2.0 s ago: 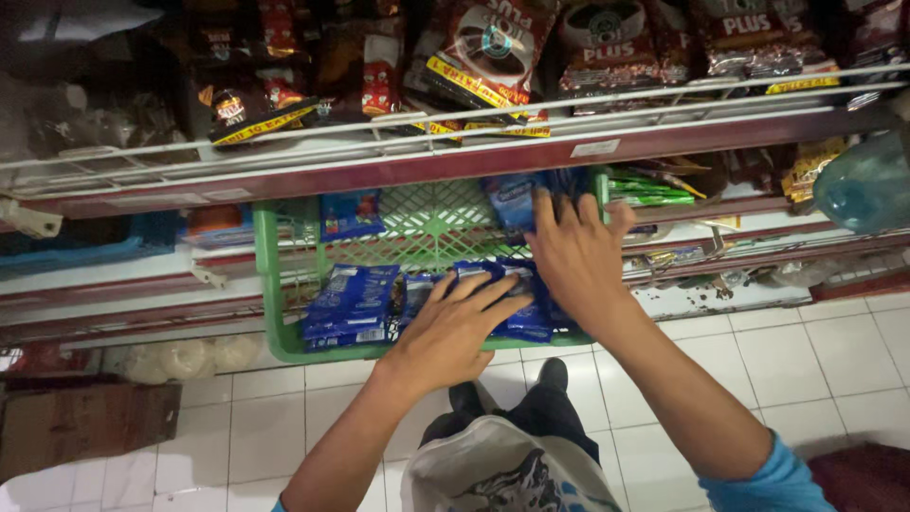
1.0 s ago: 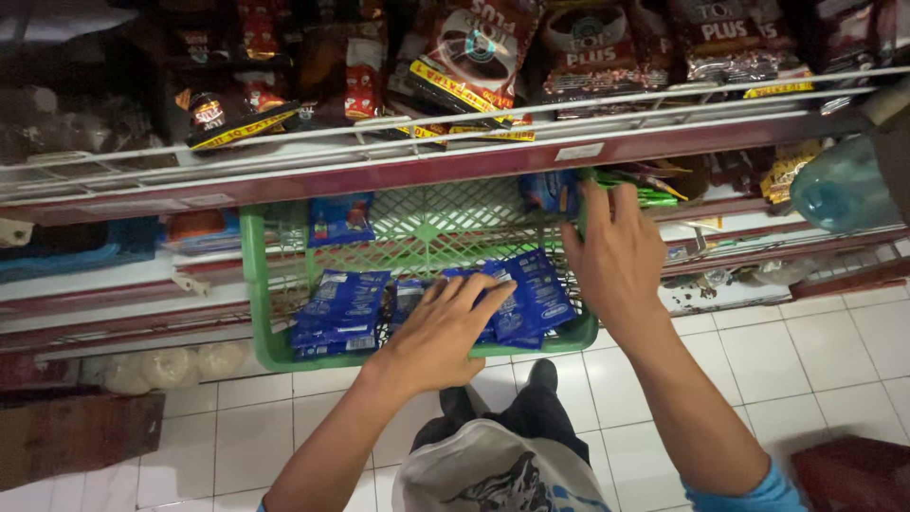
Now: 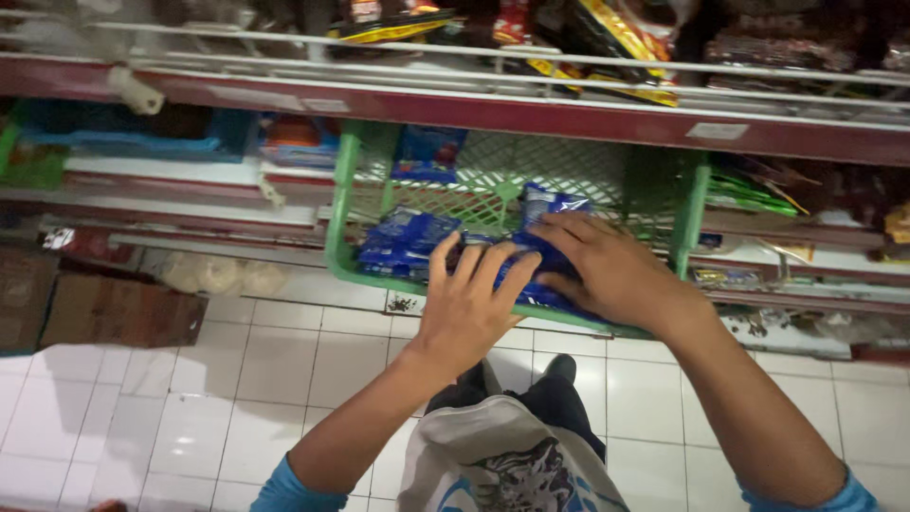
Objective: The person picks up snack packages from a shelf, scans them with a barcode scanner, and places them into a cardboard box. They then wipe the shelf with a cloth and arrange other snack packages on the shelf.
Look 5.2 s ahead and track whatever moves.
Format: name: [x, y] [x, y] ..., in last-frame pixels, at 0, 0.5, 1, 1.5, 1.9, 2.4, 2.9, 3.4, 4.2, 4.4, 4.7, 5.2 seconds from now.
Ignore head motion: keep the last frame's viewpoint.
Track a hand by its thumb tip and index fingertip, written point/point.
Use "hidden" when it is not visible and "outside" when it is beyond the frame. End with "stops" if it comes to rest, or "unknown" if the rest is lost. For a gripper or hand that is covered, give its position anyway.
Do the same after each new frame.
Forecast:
green plastic basket: [512, 220] [512, 220] [512, 220] [508, 218] [492, 209] [488, 203] [497, 192] [457, 230] [457, 230] [457, 230] hidden hidden
small blue sachet: [555, 210] [529, 204] [529, 204] [529, 204] [529, 204] hidden hidden hidden hidden hidden hidden hidden
small blue sachet: [428, 154] [428, 154] [447, 209] hidden hidden hidden hidden hidden hidden hidden hidden hidden
left hand: [519, 318]/[532, 260] [499, 309]/[458, 243] [492, 305]/[456, 236] [492, 296]/[456, 226] [474, 269]/[473, 247] [461, 239]/[468, 237] [486, 230]/[477, 220] [697, 356]/[718, 309] outside outside outside outside
right hand: [540, 282]/[533, 228] [470, 229]/[470, 185] [499, 231]/[495, 226] [499, 293]/[511, 264] [540, 277]/[533, 259] [556, 242]/[551, 237] [547, 231]/[550, 215] [746, 378]/[732, 352] outside outside outside outside

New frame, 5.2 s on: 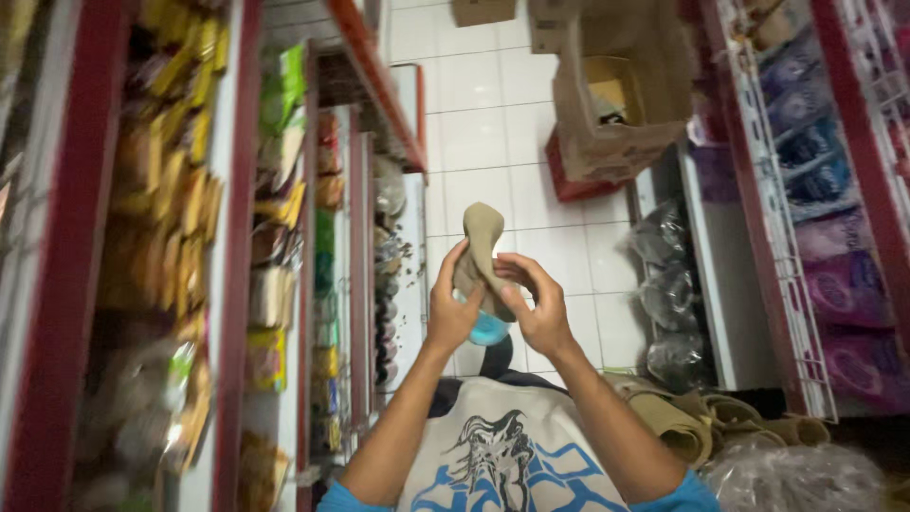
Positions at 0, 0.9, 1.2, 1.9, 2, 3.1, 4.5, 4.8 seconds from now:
blue spray bottle: [488, 327] [651, 133] hidden hidden hidden hidden hidden hidden
tan cloth: [482, 256] [669, 94] [671, 96] hidden hidden hidden hidden hidden
left hand: [483, 280]/[465, 237] [628, 130]/[640, 99] [632, 118]/[643, 94] [635, 108]/[642, 89] [647, 105]/[651, 93] outside outside outside
right hand: [502, 285]/[502, 256] [664, 114]/[682, 105] [651, 118]/[671, 112] [623, 121]/[629, 120] [624, 123]/[629, 125] outside outside outside

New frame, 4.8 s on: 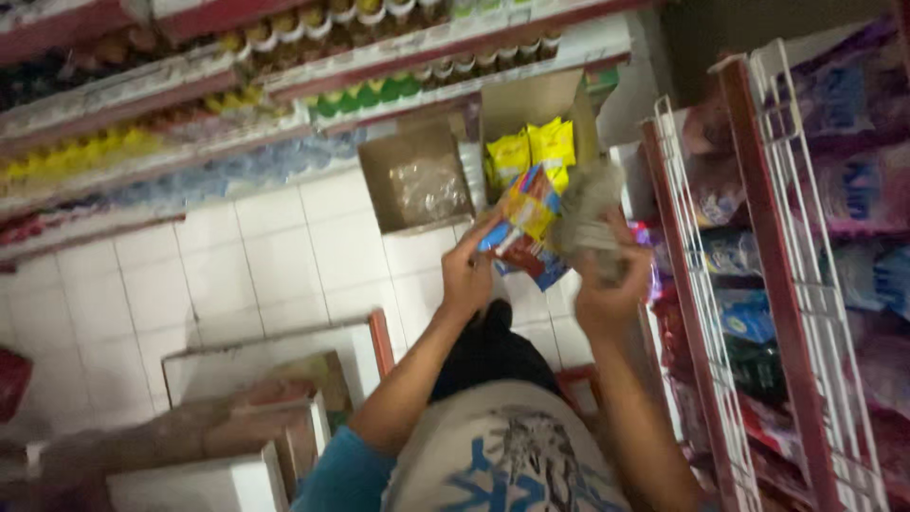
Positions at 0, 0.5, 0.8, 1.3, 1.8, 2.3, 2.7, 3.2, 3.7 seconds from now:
checked gray-green cloth: [591, 220] [543, 284] [514, 301] [519, 304] [312, 393] [412, 315] [395, 310] [326, 382] [233, 478]
blue snack packs joined with yellow tape: [523, 228] [410, 277] [408, 334] [314, 425] outside outside [339, 461] [299, 430] outside
left hand: [485, 253]/[496, 224] [372, 264]/[373, 238] [365, 285]/[373, 261] [279, 342]/[286, 316] [271, 442]/[261, 430] outside [360, 466]/[358, 454] [351, 477]/[359, 466] [330, 438]/[317, 417]
right hand: [587, 252]/[611, 257] [557, 288]/[559, 270] [538, 303]/[530, 275] [543, 290]/[531, 263] [394, 361]/[346, 357] [425, 294]/[416, 276] [380, 289]/[368, 298] [315, 211]/[290, 236] [323, 441]/[303, 452]

